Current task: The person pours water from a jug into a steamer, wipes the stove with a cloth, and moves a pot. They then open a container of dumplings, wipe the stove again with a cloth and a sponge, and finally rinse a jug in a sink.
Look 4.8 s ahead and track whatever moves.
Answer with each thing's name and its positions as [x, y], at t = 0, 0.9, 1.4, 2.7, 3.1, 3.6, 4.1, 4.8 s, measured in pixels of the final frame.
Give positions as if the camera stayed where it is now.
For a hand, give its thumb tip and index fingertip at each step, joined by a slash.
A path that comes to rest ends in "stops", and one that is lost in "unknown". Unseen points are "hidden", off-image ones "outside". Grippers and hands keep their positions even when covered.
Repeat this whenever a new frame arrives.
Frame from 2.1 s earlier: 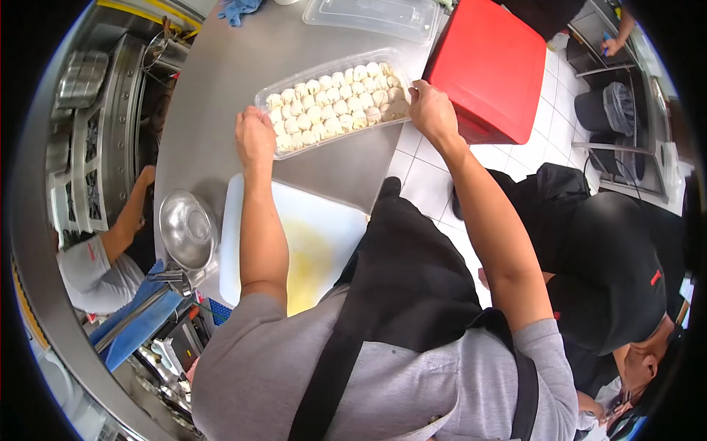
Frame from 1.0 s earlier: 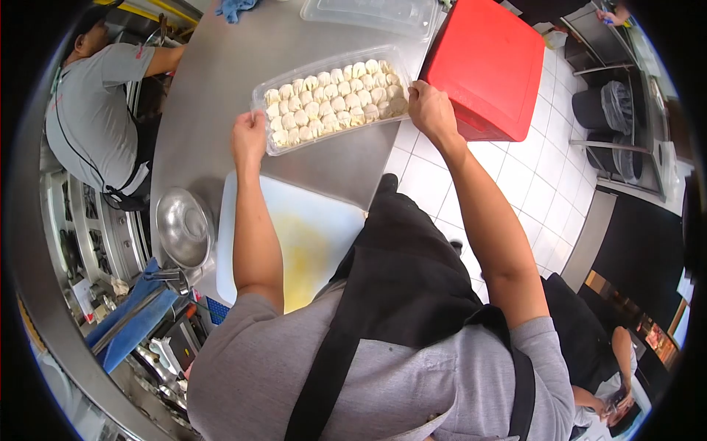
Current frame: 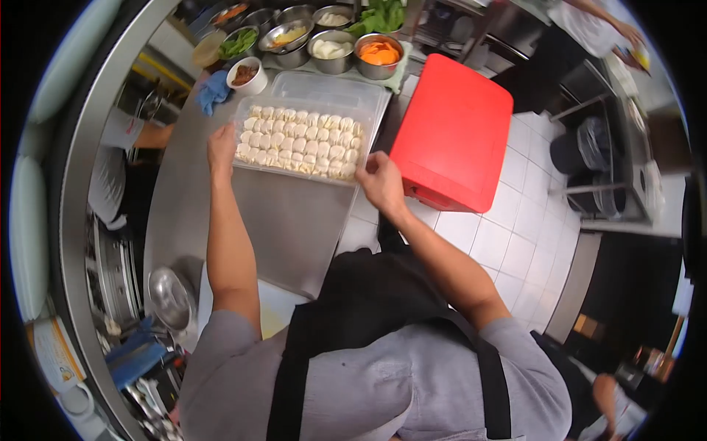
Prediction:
clear plastic container of dumplings: [300, 141] [291, 181] [289, 188] [320, 103] [316, 88] stops
clear plastic lid: [329, 95] [341, 102] [279, 176] [318, 97] [314, 84] stops
left hand: [233, 122]/[237, 125] [285, 204]/[269, 204] [262, 224]/[272, 217] [313, 115]/[309, 125] [317, 167]/[333, 165] [397, 294]/[400, 286] [404, 352]/[404, 351] [344, 412]/[344, 415]
right hand: [360, 167]/[369, 163] [386, 117]/[388, 116] [340, 176]/[318, 179] [346, 91]/[345, 62] [345, 131]/[323, 104] [319, 195]/[302, 178] [364, 383]/[353, 382] [293, 428]/[286, 425]

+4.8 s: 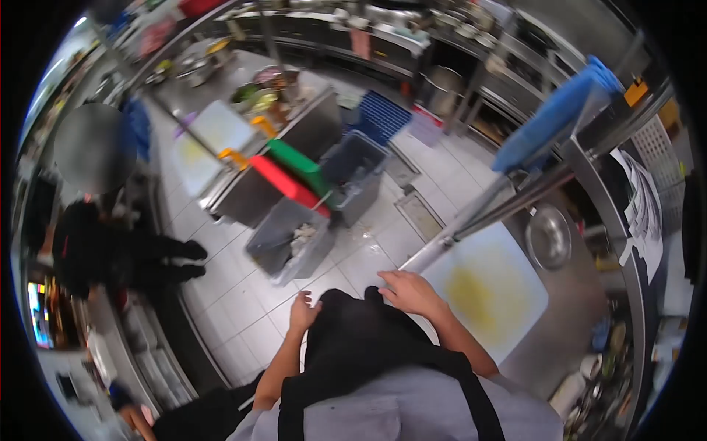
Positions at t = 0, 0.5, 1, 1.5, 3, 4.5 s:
long blue towel: [552, 116] [552, 116] [545, 119] [586, 146] [563, 143] hidden
beige wiping cloth: hidden hidden hidden [507, 42] [490, 66] [569, 91]
left hand: [323, 301]/[311, 292] [357, 223]/[354, 214] [520, 129]/[511, 107] [535, 145]/[526, 151] [499, 66]/[496, 61] [497, 103]/[496, 109]
right hand: [386, 287]/[385, 272] [410, 224]/[421, 212] [424, 231]/[446, 222] [472, 174]/[491, 183] [558, 129]/[553, 129] [557, 91]/[558, 94]

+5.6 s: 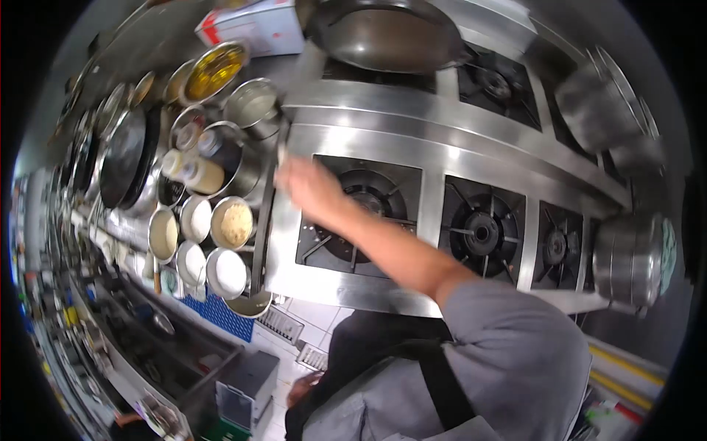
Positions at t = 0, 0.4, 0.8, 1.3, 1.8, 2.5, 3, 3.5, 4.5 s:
beige wiping cloth: [284, 160] [397, 100] [581, 165] [585, 182] [414, 138] [283, 264] [303, 261] [333, 278] [585, 90]
left hand: [315, 374]/[322, 368] [318, 327]/[320, 325] [360, 303]/[356, 300] [363, 324]/[359, 321] [325, 332]/[329, 326] [299, 285]/[279, 263] [305, 281]/[294, 263] [340, 288]/[329, 277] [590, 72]/[584, 72]
right hand: [288, 187]/[281, 178] [393, 112]/[395, 95] [579, 163]/[584, 158] [585, 171]/[586, 181] [426, 131]/[420, 128] [344, 285]/[337, 277] [448, 317]/[443, 313] [514, 350]/[508, 346] [573, 277]/[565, 273]

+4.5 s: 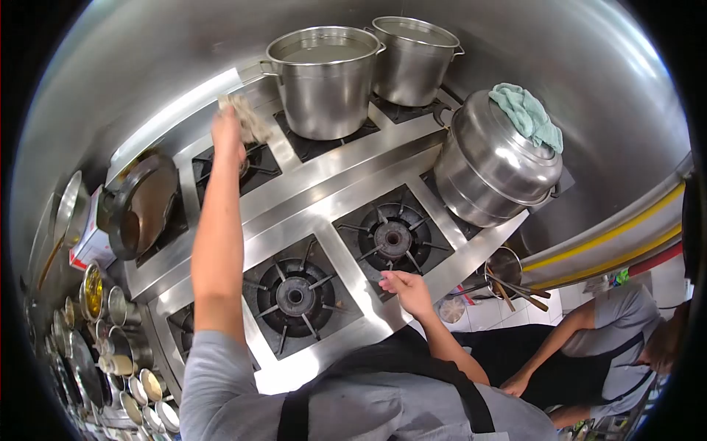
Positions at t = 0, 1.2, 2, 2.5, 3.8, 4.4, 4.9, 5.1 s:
beige wiping cloth: [245, 119] [261, 81] [243, 96] [224, 106] [167, 134] [133, 131] [194, 206] [236, 247]
large steel stockpot of water: [324, 83] [322, 87] [305, 97] [289, 102] [233, 125] [213, 125] [212, 125] [219, 136]
left hand: [229, 105]/[236, 105] [255, 62]/[258, 63] [237, 74]/[239, 76] [220, 83]/[226, 83] [163, 109]/[169, 109] [126, 118]/[127, 122] [168, 202]/[174, 193] [209, 240]/[220, 226]
right hand: [388, 272]/[382, 273] [367, 35]/[365, 41] [352, 35]/[353, 40] [338, 40]/[340, 44] [269, 64]/[276, 66] [250, 77]/[266, 88] [241, 102]/[267, 102] [253, 187]/[262, 164]

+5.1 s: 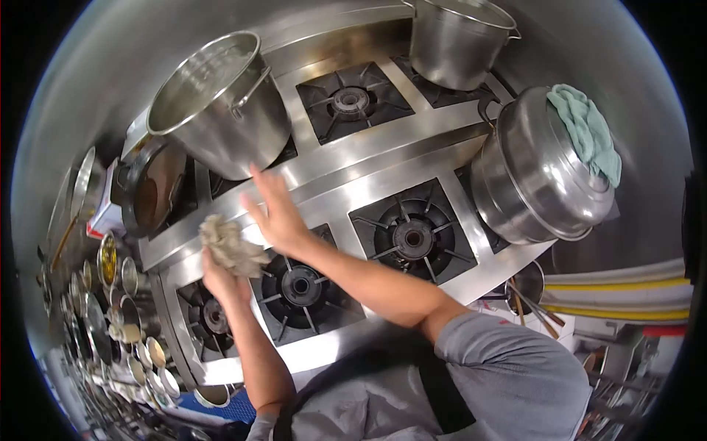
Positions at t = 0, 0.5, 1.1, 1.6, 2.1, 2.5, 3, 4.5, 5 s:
beige wiping cloth: [232, 247] [327, 121] [340, 109] [345, 103] [335, 73] [352, 142] [231, 312] [289, 375] hidden
black square burner grate: [352, 101] [352, 101] [355, 107] [348, 96] [336, 71] [359, 143] [247, 306] [224, 371] hidden
left hand: [203, 240]/[216, 223] [348, 266]/[340, 256] [346, 329]/[351, 332] [341, 373]/[356, 379] [358, 416]/[372, 415] [355, 404]/[368, 402] [339, 403]/[351, 400] [463, 399]/[466, 390] [523, 371]/[522, 365]
right hand: [245, 191]/[260, 160] [329, 98]/[334, 106] [315, 106]/[322, 106] [319, 102]/[318, 96] [317, 68]/[324, 61] [314, 129]/[326, 117] [215, 316]/[219, 306] [307, 386]/[290, 369] outside

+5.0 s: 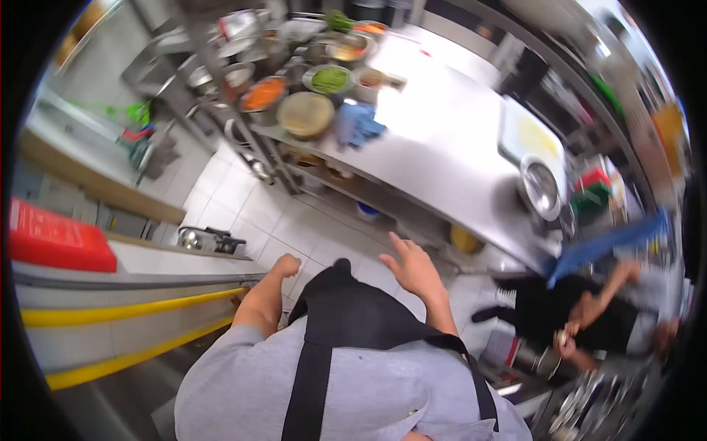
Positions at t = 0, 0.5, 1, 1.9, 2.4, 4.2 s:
left hand: [301, 259]/[298, 268] [230, 200]/[230, 208] [199, 223]/[202, 234] unknown
right hand: [392, 258]/[404, 237] [253, 179]/[254, 170] [174, 140]/[178, 140] [158, 32]/[161, 32] [171, 45]/[171, 45] unknown

